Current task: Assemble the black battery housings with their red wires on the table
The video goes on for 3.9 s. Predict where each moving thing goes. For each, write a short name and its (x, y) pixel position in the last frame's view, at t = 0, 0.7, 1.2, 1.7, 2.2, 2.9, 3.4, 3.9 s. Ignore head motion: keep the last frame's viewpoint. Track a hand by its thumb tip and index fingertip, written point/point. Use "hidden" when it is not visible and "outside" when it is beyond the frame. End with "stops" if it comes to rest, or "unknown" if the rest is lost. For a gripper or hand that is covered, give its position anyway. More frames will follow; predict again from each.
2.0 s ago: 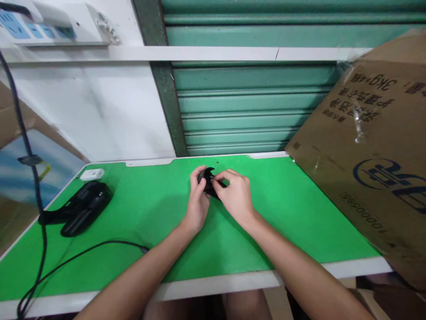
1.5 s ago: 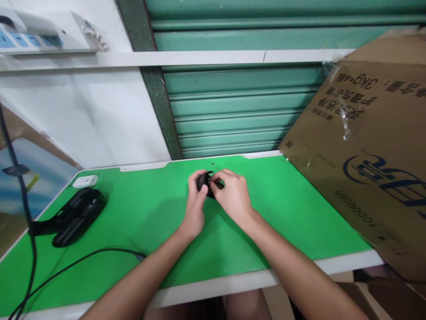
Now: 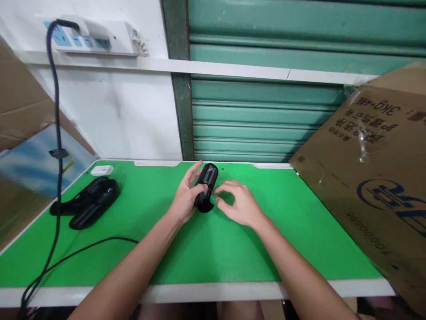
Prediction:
black battery housing with red wire: (206, 187) (213, 191) (213, 191) (214, 192) (213, 192) (216, 190) (218, 193) (220, 196)
left hand: (209, 186)/(202, 162) (212, 190)/(208, 166) (211, 192)/(208, 167) (214, 193)/(210, 168) (212, 190)/(205, 168) (213, 190)/(205, 161) (218, 189)/(218, 176) (220, 191)/(219, 174)
right hand: (218, 197)/(215, 196) (221, 183)/(212, 178) (217, 189)/(208, 187) (220, 187)/(217, 169) (218, 189)/(212, 182) (222, 184)/(227, 162) (220, 189)/(222, 160) (220, 193)/(217, 166)

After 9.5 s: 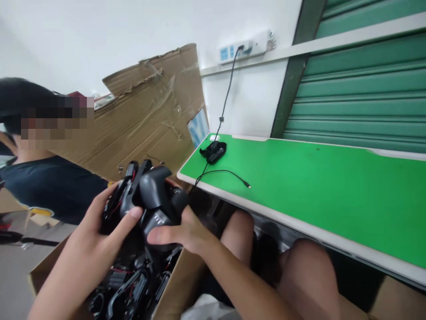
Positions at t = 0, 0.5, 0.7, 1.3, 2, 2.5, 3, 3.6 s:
bunch of black battery housings: (145, 209) (219, 167) (228, 162) (279, 156) (277, 158) (272, 158) (267, 162) (273, 160)
left hand: (141, 207)/(122, 185) (221, 154)/(208, 149) (233, 150)/(219, 144) (290, 139)/(273, 130) (280, 157)/(268, 142) (269, 152)/(260, 144) (239, 145)/(232, 136) (232, 147)/(232, 138)
right hand: (145, 240)/(157, 186) (226, 169)/(225, 154) (238, 168)/(236, 151) (293, 150)/(288, 148) (303, 140)/(292, 149) (280, 143)/(307, 143) (312, 145)/(316, 158) (322, 153)/(319, 153)

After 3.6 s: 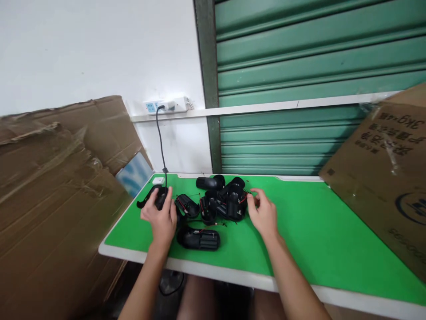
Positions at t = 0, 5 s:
left hand: (172, 201)/(172, 189) outside
right hand: (249, 194)/(249, 191) outside

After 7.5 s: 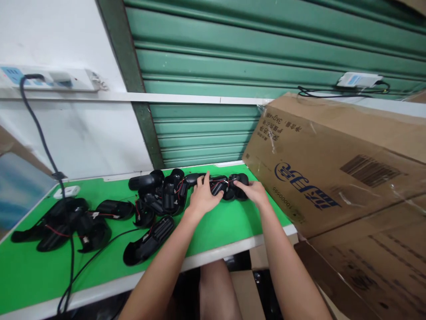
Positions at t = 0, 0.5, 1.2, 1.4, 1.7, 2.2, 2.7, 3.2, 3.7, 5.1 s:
bunch of black battery housings: (223, 187) (219, 185) (193, 178) stops
black battery housing with red wire: hidden (243, 186) (257, 182) (244, 168) (193, 191) (177, 175) (182, 200) (182, 191) (177, 188) (179, 186)
left hand: (221, 191)/(209, 173) (218, 185)/(219, 177) (214, 199)/(215, 207) (204, 187)/(213, 198) (178, 172)/(200, 186) (177, 180)/(177, 164) (185, 184)/(194, 184) (181, 178)/(188, 175) (171, 178)/(177, 172) (181, 189)/(180, 172)
right hand: (234, 182)/(239, 187) (231, 195)/(241, 192) (263, 190)/(264, 190) (249, 175)/(251, 172) (192, 174)/(192, 169) (188, 177)/(188, 170) (187, 185)/(185, 178) (184, 176)/(186, 176) (181, 185)/(172, 185) (184, 184)/(183, 173)

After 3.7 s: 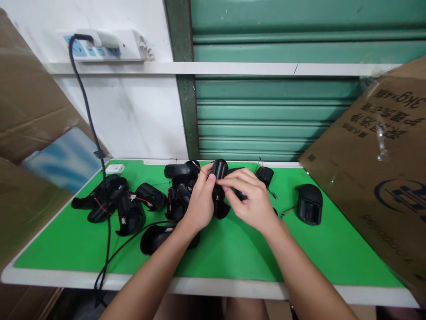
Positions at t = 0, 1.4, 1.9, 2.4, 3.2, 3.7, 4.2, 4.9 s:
black battery housing with red wire: (220, 187) (222, 185) (224, 185) (225, 185) (224, 184) (225, 185) (224, 184) (230, 188)
left hand: (213, 172)/(220, 166) (223, 188)/(223, 166) (222, 186)/(223, 166) (224, 185)/(224, 164) (221, 182)/(221, 162) (225, 184)/(225, 164) (227, 191)/(227, 163) (226, 185)/(228, 165)
right hand: (227, 185)/(216, 183) (230, 183)/(231, 170) (230, 184)/(229, 175) (232, 184)/(233, 174) (230, 184)/(233, 173) (231, 184)/(231, 176) (232, 186)/(227, 193) (232, 186)/(229, 156)

